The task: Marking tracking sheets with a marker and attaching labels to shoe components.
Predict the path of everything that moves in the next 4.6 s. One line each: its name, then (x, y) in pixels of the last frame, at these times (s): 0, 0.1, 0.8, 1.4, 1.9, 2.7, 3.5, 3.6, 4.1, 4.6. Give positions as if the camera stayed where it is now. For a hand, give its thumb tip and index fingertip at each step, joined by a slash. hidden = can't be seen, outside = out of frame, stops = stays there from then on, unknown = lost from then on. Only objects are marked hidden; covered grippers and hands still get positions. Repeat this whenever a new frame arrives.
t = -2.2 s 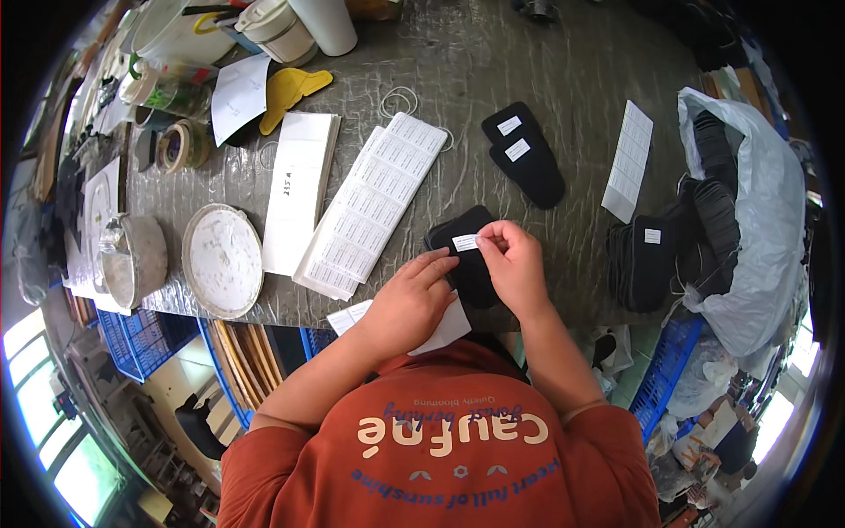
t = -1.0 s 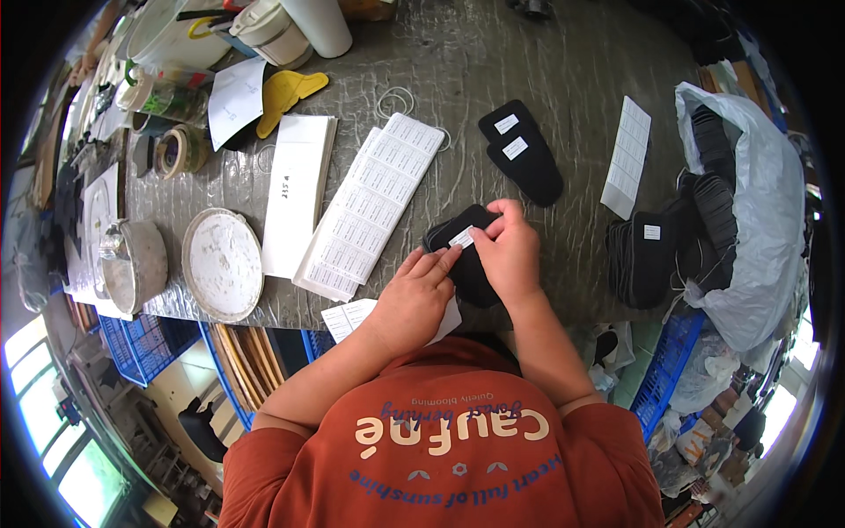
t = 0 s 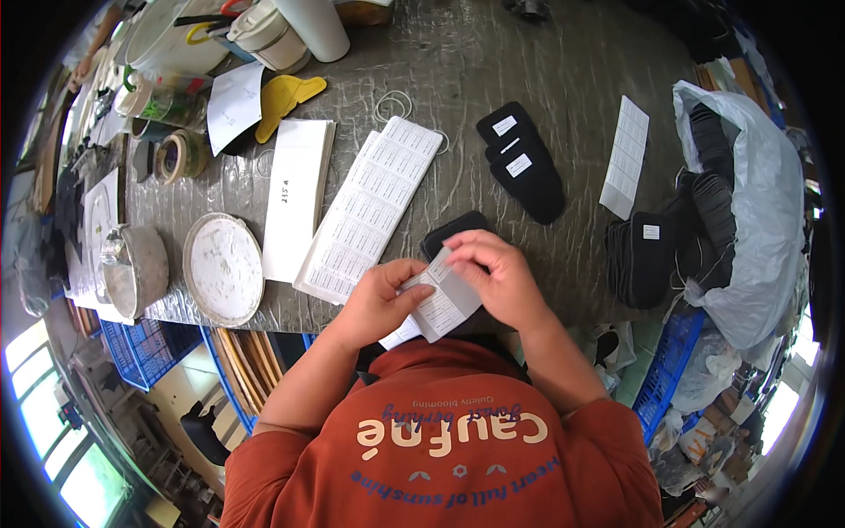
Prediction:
white label backing sheet: (438, 301) (434, 309) (352, 289) (364, 287) (362, 285) (366, 284) (432, 311) (437, 309) (429, 305) (421, 281)
black fabric shoe piece: (456, 231) (456, 231) (456, 231) (456, 231) (456, 231) (467, 261) (455, 261) (458, 259) (526, 170) (566, 142)
small white label: hidden hidden (432, 288) (465, 245) (459, 245) (461, 241) (458, 249) (460, 255) (522, 156) (558, 120)
left hand: (430, 290)/(431, 283) (429, 292)/(432, 281) (426, 296)/(435, 278) (433, 301)/(433, 296) (430, 302)/(430, 295) (432, 302)/(432, 295) (434, 299)/(434, 293) (436, 295)/(438, 290) (427, 293)/(425, 293) (417, 253)/(418, 242)
right hand: (449, 269)/(451, 258) (442, 283)/(444, 268) (443, 288)/(447, 271) (475, 244)/(475, 247) (470, 241)/(470, 244) (476, 231)/(489, 226) (475, 239)/(481, 240) (479, 248)/(483, 251) (521, 171)/(558, 132) (449, 258)/(457, 225)

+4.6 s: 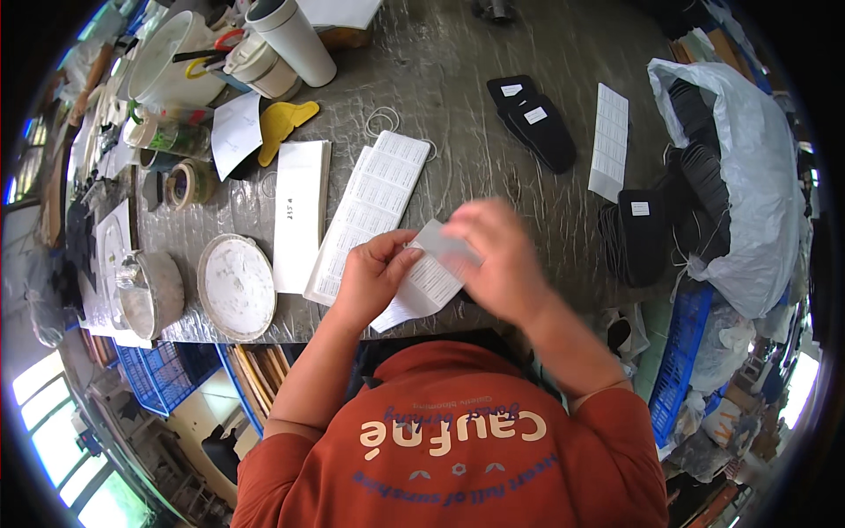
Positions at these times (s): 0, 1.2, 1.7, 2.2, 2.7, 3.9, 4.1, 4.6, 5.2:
white label backing sheet: (422, 280) (416, 299) (439, 320) (438, 323) (438, 321) (436, 324) (433, 306) (426, 326) (429, 325)
black fabric shoe piece: (462, 256) (462, 256) (462, 256) (462, 256) (462, 256) (486, 255) (513, 222) (523, 226) (523, 226)
small white label: hidden hidden (487, 236) (458, 248) (458, 247) (484, 234) (512, 209) stops
left hand: (418, 255)/(418, 245) (411, 277)/(408, 275) (434, 302)/(431, 294) (437, 306)/(432, 300) (436, 303)/(437, 290) (430, 305)/(423, 302) (422, 285)/(417, 288) (424, 302)/(419, 296) (426, 306)/(423, 297)
right hand: (446, 255)/(450, 223) (442, 296)/(449, 297) (489, 247)/(494, 236) (469, 241)/(471, 240) (468, 242)/(473, 238) (496, 216)/(509, 217) (515, 217)/(523, 209) (459, 254)/(466, 252) (450, 246)/(457, 244)

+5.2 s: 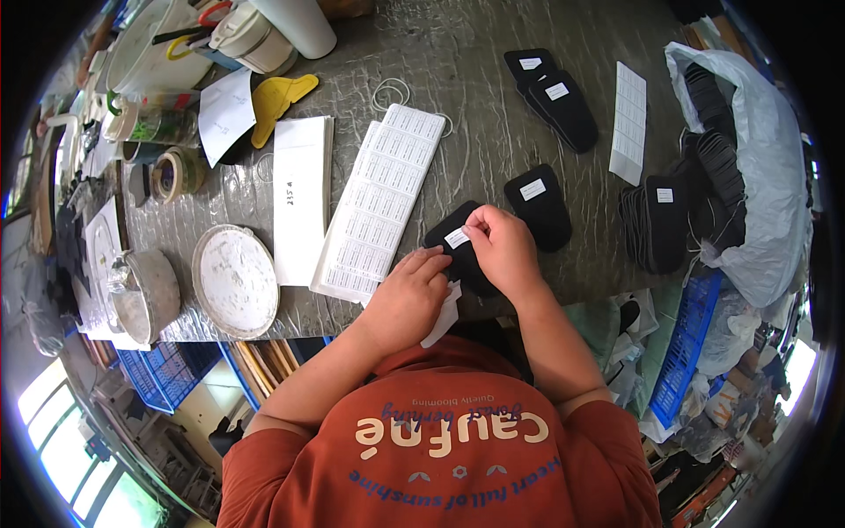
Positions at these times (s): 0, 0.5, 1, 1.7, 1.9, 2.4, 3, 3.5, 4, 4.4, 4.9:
white label backing sheet: (445, 314) (445, 312) (442, 317) (435, 301) (441, 315) (440, 315) (441, 314) (438, 314) (423, 317) (446, 307) (449, 306)
black fabric shoe piece: (463, 255) (466, 255) (473, 251) (538, 210) (538, 210) (538, 210) (538, 210) hidden hidden hidden hidden
small white label: (457, 238) (458, 234) (462, 231) (528, 194) (528, 194) (528, 194) (528, 194) hidden hidden hidden hidden
black fabric shoe piece: hidden hidden hidden (465, 253) (465, 253) (465, 253) (465, 256) (524, 225) (535, 210) stops
small white label: hidden hidden hidden (454, 258) (462, 239) (454, 237) (454, 234) (518, 202) (524, 194) stops
small white label: hidden hidden hidden hidden hidden hidden hidden hidden (446, 265) (460, 238) (455, 236)
left hand: (441, 293)/(438, 284) (442, 291)/(438, 282) (433, 295)/(431, 288) (426, 274)/(418, 276) (441, 294)/(432, 292) (441, 293)/(435, 289) (442, 293)/(436, 289) (436, 293)/(432, 289) (429, 269)/(411, 288) (447, 304)/(430, 298) (450, 297)/(437, 289)
right hand: (465, 228)/(472, 226) (467, 227)/(483, 210) (476, 216)/(490, 215) (470, 254)/(479, 252) (473, 233)/(479, 231) (464, 229)/(471, 228) (467, 224)/(482, 214) (535, 190)/(549, 189) (456, 262)/(463, 258) (469, 233)/(473, 233) (466, 231)/(468, 232)

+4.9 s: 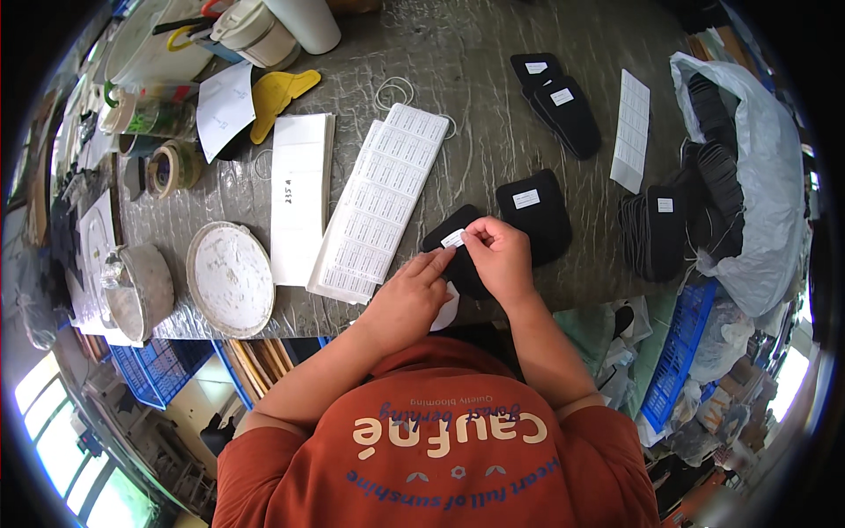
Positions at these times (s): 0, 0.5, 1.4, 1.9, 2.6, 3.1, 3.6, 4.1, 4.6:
white label backing sheet: (446, 309) (447, 310) (438, 273) (424, 293) (408, 298) (443, 308) stops
black fabric shoe piece: (461, 259) (464, 258) (541, 216) (541, 216) (541, 216) (541, 216) (541, 216) (541, 216) hidden
small white label: (454, 239) (453, 236) (537, 191) (537, 191) (537, 191) (537, 191) (537, 191) (537, 191) hidden
black fabric shoe piece: hidden hidden (460, 234) (460, 234) (460, 234) (460, 234) (460, 234) (456, 259) (528, 222)
small white label: hidden hidden hidden hidden hidden (449, 241) (449, 238) (449, 236) (526, 199)
left hand: (447, 300)/(435, 291) (444, 300)/(437, 285) (426, 254)/(416, 255) (432, 278)/(420, 262) (393, 271)/(388, 274) (434, 298)/(426, 294) (435, 296)/(431, 287) stops
right hand: (465, 233)/(467, 235) (473, 223)/(490, 213) (444, 285)/(457, 247) (439, 290)/(449, 256) (441, 286)/(444, 285) (458, 235)/(460, 235) (458, 235)/(461, 235) (465, 219)/(476, 208) (542, 188)/(553, 188)

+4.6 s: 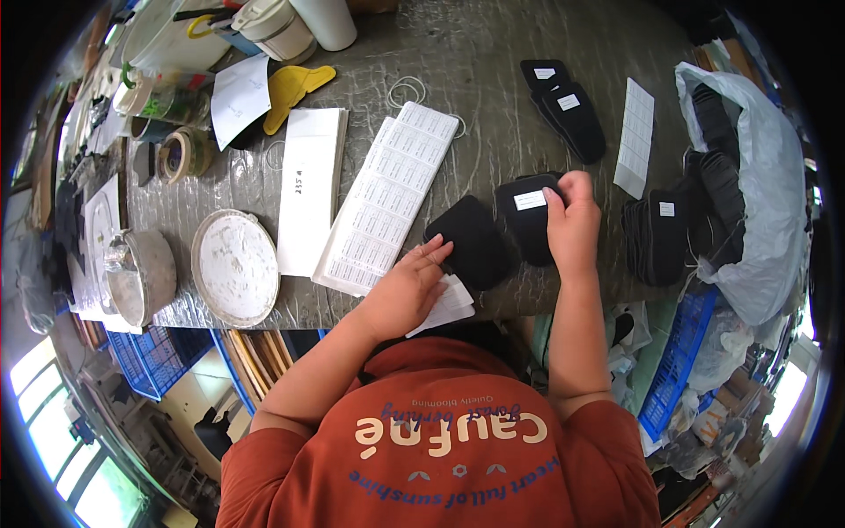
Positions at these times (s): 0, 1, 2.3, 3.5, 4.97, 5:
black fabric shoe piece: (531, 222) (575, 167) stops
small white label: (529, 201) (568, 170) stops
black fabric shoe piece: (470, 243) (470, 243) (465, 250) (562, 206) stops
small white label: hidden (460, 231) (458, 228) (549, 191) stops
left hand: (438, 289)/(432, 285) (439, 287)/(434, 280) (439, 288)/(434, 282) (431, 265)/(424, 263) (440, 286)/(433, 280) (440, 288)/(432, 282)
right hand: (546, 190)/(556, 190) (470, 227)/(474, 227) (473, 219)/(482, 213) (476, 236)/(482, 235) (472, 218)/(485, 214) (472, 219)/(484, 216)

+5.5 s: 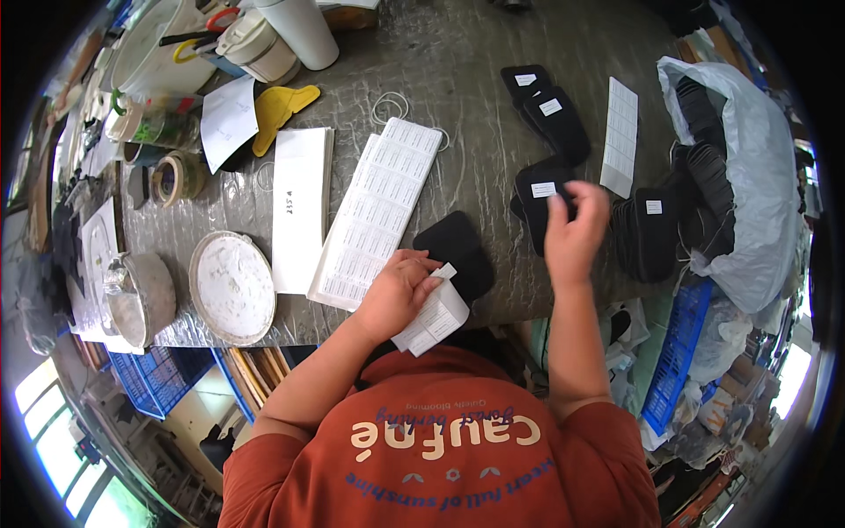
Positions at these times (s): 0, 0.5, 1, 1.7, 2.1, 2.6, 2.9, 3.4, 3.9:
white label backing sheet: (436, 314) (416, 325) (431, 324) (432, 326) (423, 334) (440, 284) (433, 281) (407, 314) (430, 310)
black fabric shoe piece: (457, 251) (457, 251) (457, 251) (453, 261) (464, 251) (549, 213) stops
small white label: hidden (458, 243) (444, 243) (446, 241) (465, 229) (547, 195) stops
small white label: hidden hidden hidden hidden hidden hidden hidden (453, 259) (442, 244)
left hand: (438, 283)/(435, 276) (421, 279)/(409, 297) (437, 301)/(426, 294) (437, 296)/(429, 287) (429, 306)/(418, 301) (431, 250)/(422, 262) (427, 272)/(418, 273) (405, 281)/(398, 281) (432, 298)/(425, 290)
right hand: (560, 194)/(571, 190) (472, 244)/(479, 246) (453, 239)/(459, 240) (461, 235)/(476, 223) (481, 222)/(490, 228) (437, 291)/(452, 260) (444, 286)/(455, 262) (460, 258)/(469, 259) (448, 237)/(456, 237)

